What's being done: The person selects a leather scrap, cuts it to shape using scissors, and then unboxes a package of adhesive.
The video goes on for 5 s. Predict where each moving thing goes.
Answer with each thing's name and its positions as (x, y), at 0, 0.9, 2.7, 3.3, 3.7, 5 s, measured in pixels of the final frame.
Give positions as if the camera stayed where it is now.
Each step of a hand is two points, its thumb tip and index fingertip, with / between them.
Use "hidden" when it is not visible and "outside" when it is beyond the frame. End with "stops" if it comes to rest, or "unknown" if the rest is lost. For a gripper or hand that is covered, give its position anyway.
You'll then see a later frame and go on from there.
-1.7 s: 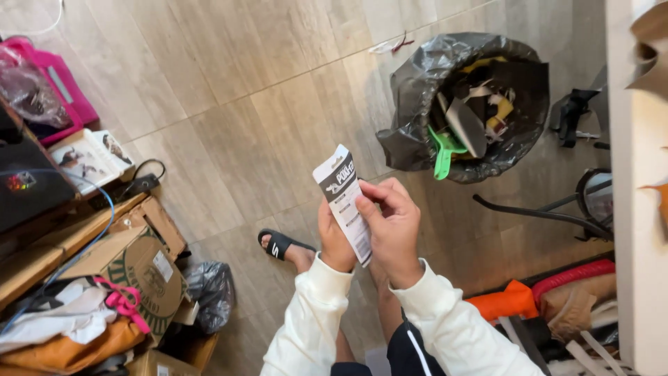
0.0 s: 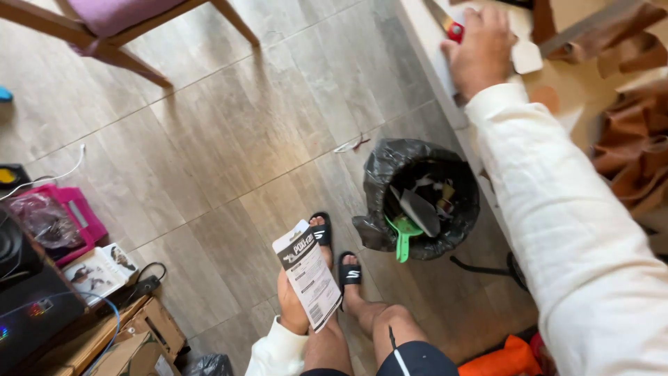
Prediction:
Poxi-ran blister card package: (308, 274) (330, 277) (357, 275) (369, 297) (369, 278) (390, 274)
red-handled scissors: (453, 29) (409, 308) (427, 324) (535, 157) hidden hidden
left hand: (294, 247)/(316, 228) (333, 272)/(329, 269) (352, 269)/(364, 277) (353, 257)/(382, 236) (349, 268)/(364, 249) (376, 257)/(387, 262)
right hand: (439, 44)/(464, 17) (407, 316)/(391, 290) (425, 327)/(409, 298) (540, 150)/(533, 129) (497, 168)/(494, 162) (432, 202)/(425, 207)

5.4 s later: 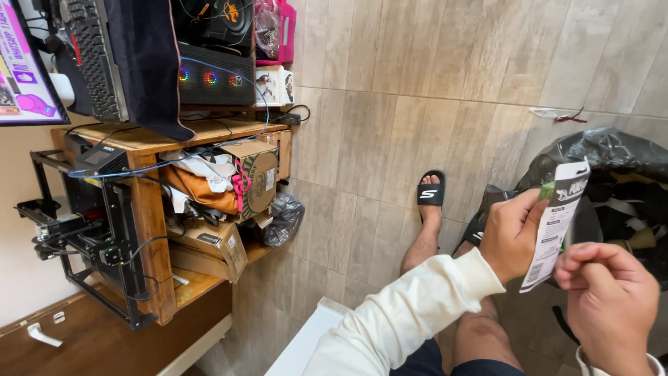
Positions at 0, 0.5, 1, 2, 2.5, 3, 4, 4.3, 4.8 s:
Poxi-ran blister card package: (553, 226) (624, 218) (635, 227) (591, 219) (569, 204) (595, 218) (572, 227) (572, 219) (557, 215)
green Poxi-ran glue box: hidden (606, 220) (615, 229) (578, 223) (557, 208) (587, 218) hidden hidden (554, 230)
left hand: (547, 199)/(539, 221) (608, 237)/(586, 203) (621, 252)/(597, 215) (582, 242)/(566, 212) (558, 225)/(553, 197) (589, 223)/(576, 208) (566, 204)/(566, 227) (566, 197)/(563, 219) (558, 192)/(562, 216)
right hand: (580, 266)/(582, 261) (591, 265)/(601, 252) (589, 272)/(601, 264) (571, 262)/(576, 250) (548, 242)/(555, 227) (582, 257)/(590, 245) (571, 254)/(574, 246) (570, 259)/(565, 266) (605, 261)/(611, 245)

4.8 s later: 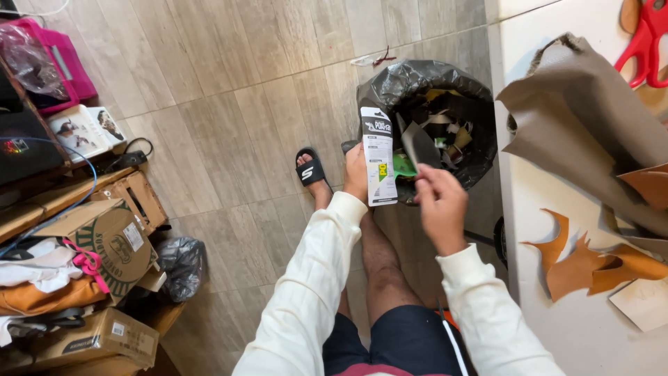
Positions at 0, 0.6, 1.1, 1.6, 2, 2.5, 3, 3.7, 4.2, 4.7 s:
Poxi-ran blister card package: (379, 157) (392, 175) (388, 158) (376, 154) (383, 158) (382, 162) (389, 167) (371, 172) (392, 179) (391, 179)
green Poxi-ran glue box: (382, 170) (395, 190) (391, 174) (379, 173) (388, 176) (388, 180) (394, 187) (377, 189) (394, 198) (391, 196)
left hand: (370, 136)/(383, 155) (381, 161)/(390, 173) (378, 138)/(388, 156) (364, 141)/(377, 157) (371, 140)/(386, 159) (368, 144)/(383, 161) (379, 150)/(393, 167) (345, 156)/(362, 162) (384, 158)/(395, 177) (387, 158)/(393, 179)
right hand: (421, 180)/(419, 165) (390, 213)/(394, 213) (391, 193)/(391, 186) (436, 180)/(442, 166) (437, 166)/(445, 151) (431, 173)/(428, 176) (401, 183)/(405, 170) (460, 167)/(461, 166) (401, 183)/(407, 165) (398, 187)/(402, 181)

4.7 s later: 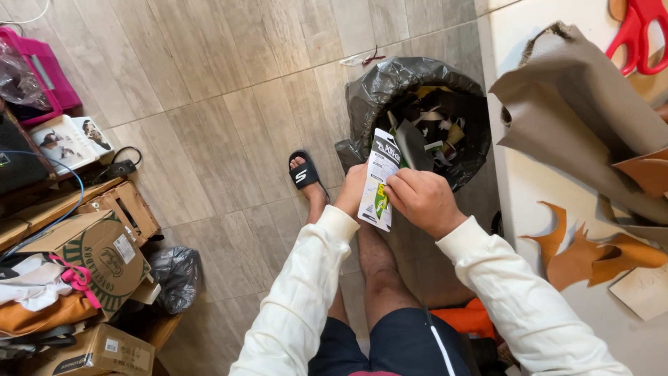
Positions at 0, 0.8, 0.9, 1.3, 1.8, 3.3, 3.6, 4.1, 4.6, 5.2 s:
Poxi-ran blister card package: (380, 180) (369, 198) (370, 196) (379, 189) (388, 194) (417, 179) (421, 175) (420, 188) (424, 167) (435, 177)
green Poxi-ran glue box: (381, 196) (371, 205) (372, 205) (381, 200) (389, 203) (407, 191) (411, 189) (411, 201) (414, 180) (420, 191)
left hand: (376, 158)/(383, 179) (368, 182)/(372, 198) (367, 175)/(372, 196) (375, 168)/(380, 190) (383, 176)/(389, 195) (419, 159)/(413, 154) (420, 158)/(416, 153) (424, 171)/(422, 163) (409, 152)/(415, 155) (423, 155)/(425, 161)
right hand: (386, 187)/(390, 181) (453, 159)/(454, 156) (437, 168)/(436, 164) (384, 190)/(393, 175) (415, 177)/(413, 180) (427, 150)/(418, 166) (439, 143)/(430, 159) (441, 161)/(433, 173) (412, 173)/(432, 148) (445, 160)/(442, 162)

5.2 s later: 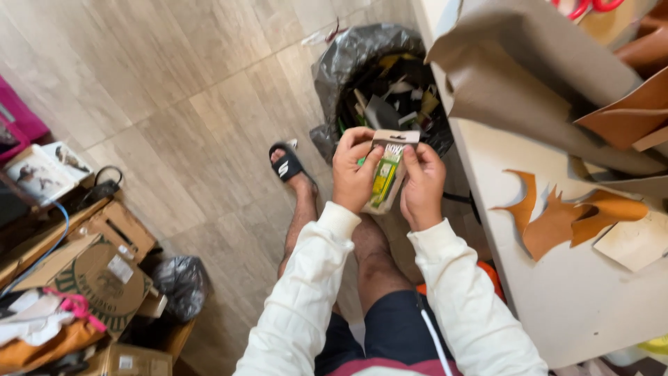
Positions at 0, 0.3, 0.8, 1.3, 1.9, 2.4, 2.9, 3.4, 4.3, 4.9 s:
Poxi-ran blister card package: (388, 170) (387, 177) (381, 183) (380, 184) (400, 91) stops
green Poxi-ran glue box: (383, 183) (384, 186) (382, 188) (382, 194) (409, 208) (379, 198) (363, 195) (366, 189) (375, 175) (368, 176)
left hand: (378, 145)/(382, 151) (375, 149)/(380, 156) (370, 156)/(374, 162) (369, 165)/(370, 167) (387, 120)/(366, 117) (389, 216)/(381, 184) (369, 203)/(362, 179) (364, 201)/(356, 178) (383, 193)/(387, 179) (353, 188)/(360, 176)
right hand: (405, 146)/(402, 148) (406, 141)/(402, 146) (392, 146)/(398, 141) (381, 185)/(394, 170) (431, 209)/(449, 195) (398, 200)/(399, 178) (386, 189)/(384, 170) (409, 181)/(400, 164) (392, 164)/(378, 162) (392, 167)/(394, 164)

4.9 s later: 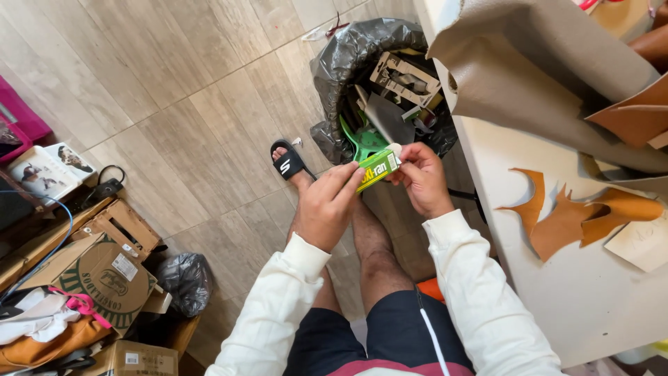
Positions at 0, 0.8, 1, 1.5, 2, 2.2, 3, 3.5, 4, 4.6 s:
green Poxi-ran glue box: (372, 170) (366, 180) (365, 182) (365, 184) (363, 175) (349, 167) (347, 147) (359, 156) (377, 125) (367, 119)
green glue tube with yellow cap: hidden hidden hidden hidden hidden (395, 164) (430, 200) (417, 185) (423, 214) (359, 269)
yellow glue applicator: hidden hidden hidden hidden hidden hidden (374, 132) (383, 142) (418, 180) hidden
left hand: (356, 183)/(363, 170) (352, 193)/(362, 185) (347, 184)/(357, 174) (351, 186)/(360, 176) (355, 170)/(362, 159) (340, 164)/(347, 151) (331, 159)/(337, 137) (338, 165)/(345, 146) (382, 162)/(356, 124) (341, 279)/(336, 291)
right hand: (397, 160)/(399, 157) (392, 173)/(384, 166) (392, 177)/(386, 171) (381, 180)/(378, 180) (393, 172)/(389, 169) (406, 162)/(403, 159) (453, 202)/(451, 201) (407, 148)/(405, 138) (431, 185)/(435, 185) (348, 270)/(350, 263)

